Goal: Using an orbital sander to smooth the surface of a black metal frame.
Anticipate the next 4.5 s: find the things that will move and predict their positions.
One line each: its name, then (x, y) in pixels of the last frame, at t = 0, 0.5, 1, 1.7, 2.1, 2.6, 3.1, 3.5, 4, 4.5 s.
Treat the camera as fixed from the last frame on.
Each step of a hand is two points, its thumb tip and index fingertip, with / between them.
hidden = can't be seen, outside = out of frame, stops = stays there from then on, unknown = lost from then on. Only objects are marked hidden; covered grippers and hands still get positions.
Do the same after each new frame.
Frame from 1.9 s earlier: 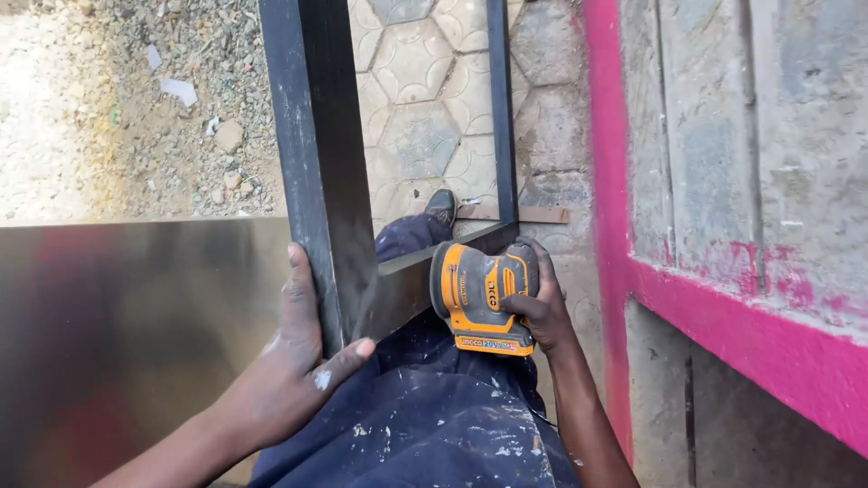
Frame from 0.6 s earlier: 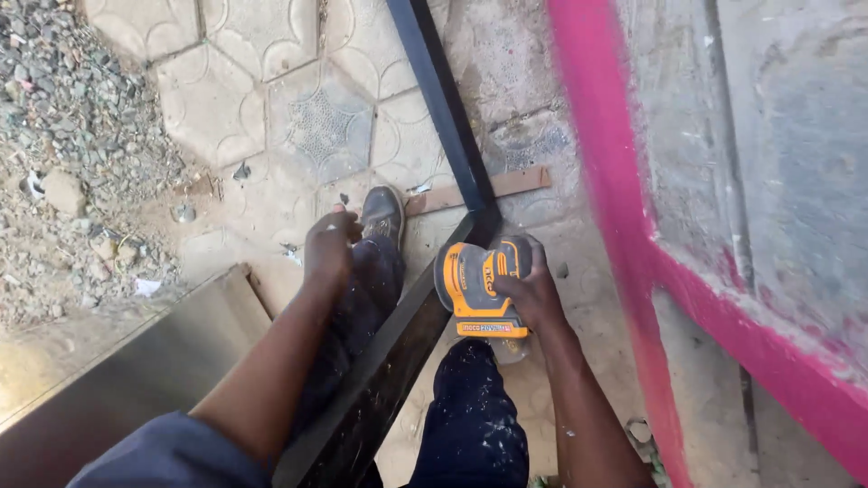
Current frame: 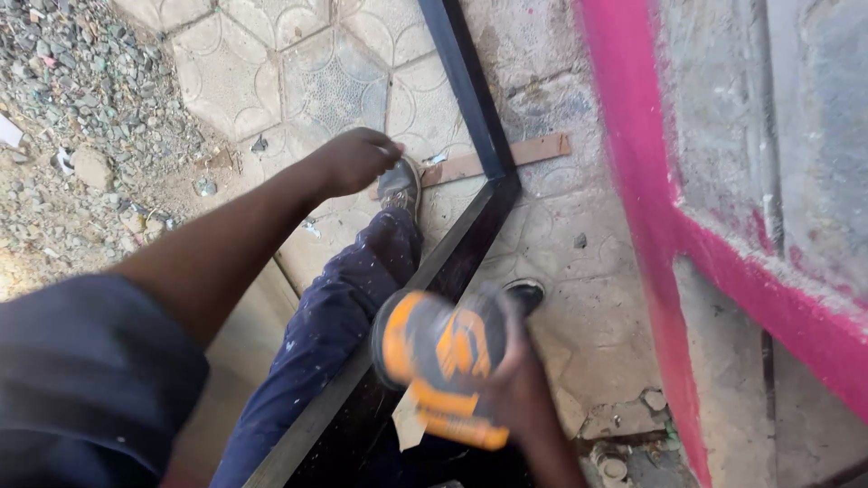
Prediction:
orange and grey orbital sander: (442, 359) (497, 272) (522, 206) (547, 190) (542, 174) (529, 184) (538, 189) (499, 229) (479, 273) (453, 447)
left hand: (402, 147)/(398, 159) (389, 464)/(414, 384) (437, 330)/(446, 278) (448, 293)/(442, 256) (448, 286)/(445, 254) (453, 262)/(430, 250) (453, 248)/(442, 237) (406, 217)/(429, 240) (368, 238)/(365, 237) outside
right hand: (446, 374)/(491, 289) (513, 277)/(534, 221) (536, 198)/(557, 173) (555, 182)/(571, 165) (550, 168)/(569, 148) (536, 179)/(564, 152) (545, 184)/(564, 162) (504, 229)/(532, 188) (480, 280)/(517, 222) (462, 477)/(492, 352)

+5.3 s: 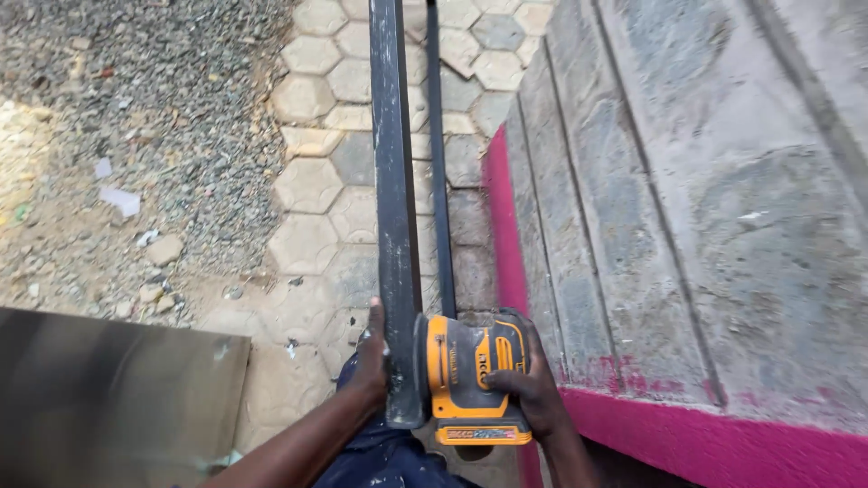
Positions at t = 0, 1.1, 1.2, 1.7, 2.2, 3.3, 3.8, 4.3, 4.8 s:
orange and grey orbital sander: (473, 373) outside outside outside outside outside outside outside outside
black metal frame: (396, 230) (521, 203) (526, 206) (592, 201) (600, 179) (442, 79) stops
left hand: (374, 300)/(401, 343) (534, 309)/(537, 308) (536, 313)/(536, 346) (637, 325)/(606, 332) (665, 327)/(633, 332) outside outside outside outside/(388, 2)
right hand: (487, 381)/(505, 315) outside outside outside outside outside outside outside outside/(402, 4)

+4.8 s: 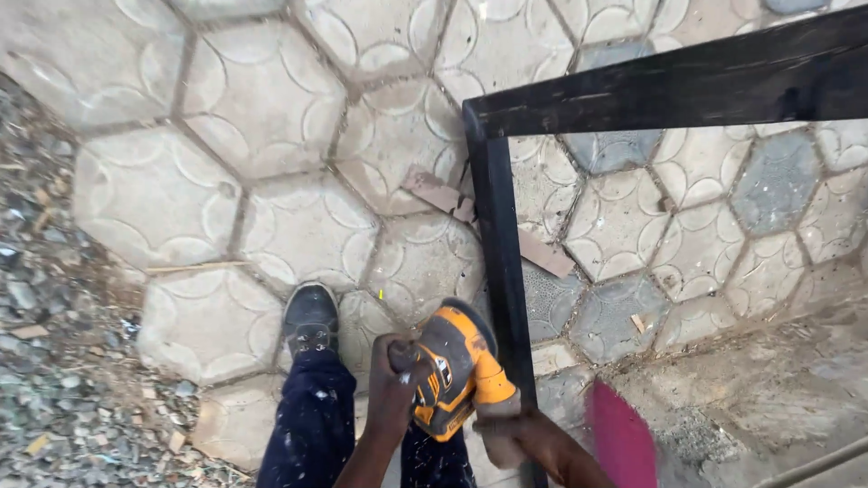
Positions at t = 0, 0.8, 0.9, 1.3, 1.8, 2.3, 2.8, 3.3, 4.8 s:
orange and grey orbital sander: (454, 366) (476, 240) (470, 218) (448, 151) (449, 150) (474, 256) (468, 218) (459, 197) (475, 297)
left hand: (427, 364)/(409, 344) (460, 245)/(426, 239) (453, 224)/(419, 219) (432, 143)/(400, 147) (434, 142)/(400, 150) (476, 273)/(434, 260) (464, 237)/(428, 221) (462, 204)/(419, 197) (481, 306)/(448, 307)
right hand: (479, 411)/(470, 408) (493, 263)/(500, 283) (486, 236)/(495, 260) (473, 155)/(476, 187) (477, 157)/(488, 181) (503, 270)/(503, 290) (495, 234)/(497, 255) (484, 212)/(495, 236) (507, 311)/(516, 329)

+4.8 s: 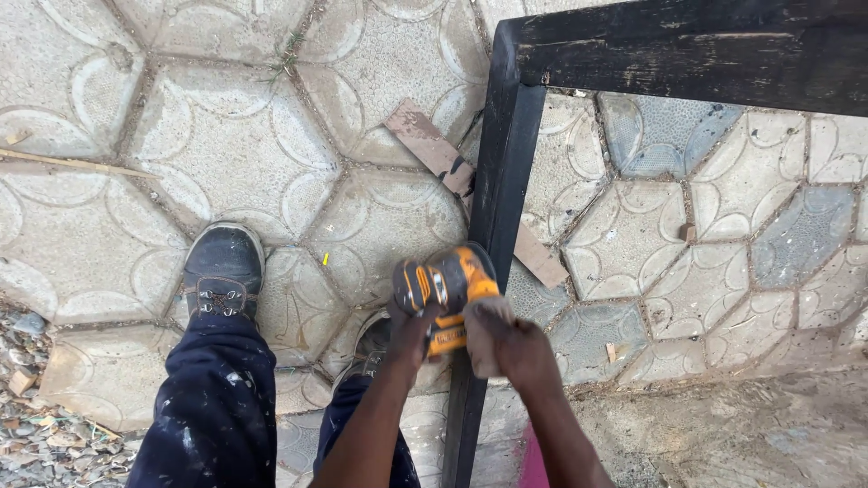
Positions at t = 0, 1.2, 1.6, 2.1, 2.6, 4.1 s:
orange and grey orbital sander: (445, 291) (443, 376) (440, 369) (436, 356) (430, 346) (428, 436)
left hand: (450, 305)/(408, 293) (436, 406)/(406, 380) (425, 401)/(404, 371) (427, 379)/(389, 363) (427, 368)/(389, 353) (432, 450)/(397, 426)
right hand: (484, 324)/(488, 347) (484, 414)/(474, 383) (484, 403)/(482, 394) (484, 382)/(466, 358) (454, 360)/(481, 371) (464, 463)/(448, 444)

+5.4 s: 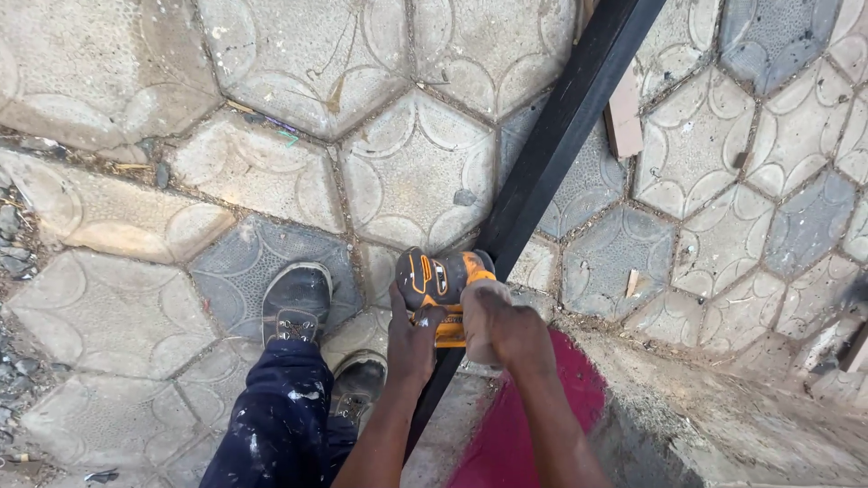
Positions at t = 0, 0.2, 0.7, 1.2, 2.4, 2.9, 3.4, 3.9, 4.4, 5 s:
orange and grey orbital sander: (442, 289) (439, 320) (449, 300) (413, 351) (511, 349) (510, 368) (528, 336) (566, 266) (722, 5) outside
left hand: (445, 305)/(395, 279) (441, 338)/(385, 312) (452, 323)/(395, 292) (417, 376)/(364, 351) outside outside unknown
right hand: (493, 332)/(484, 298) (496, 359)/(484, 331) (495, 319)/(492, 312) (460, 372)/(457, 353) (509, 359)/(562, 345) (505, 373)/(556, 361) (526, 342)/(577, 328) (565, 256)/(612, 259) outside outside

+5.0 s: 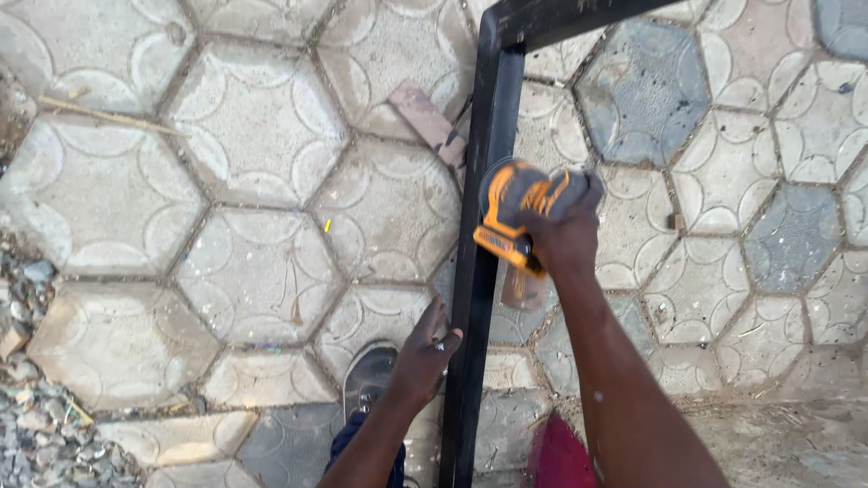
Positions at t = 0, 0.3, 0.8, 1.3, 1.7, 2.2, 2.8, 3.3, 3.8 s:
orange and grey orbital sander: (526, 210) (502, 387) outside outside outside outside outside outside outside
left hand: (458, 329)/(439, 297) (473, 416)/(458, 385) outside outside outside outside outside outside outside
right hand: (516, 218)/(582, 176) (484, 397)/(551, 367) outside outside outside outside outside outside outside

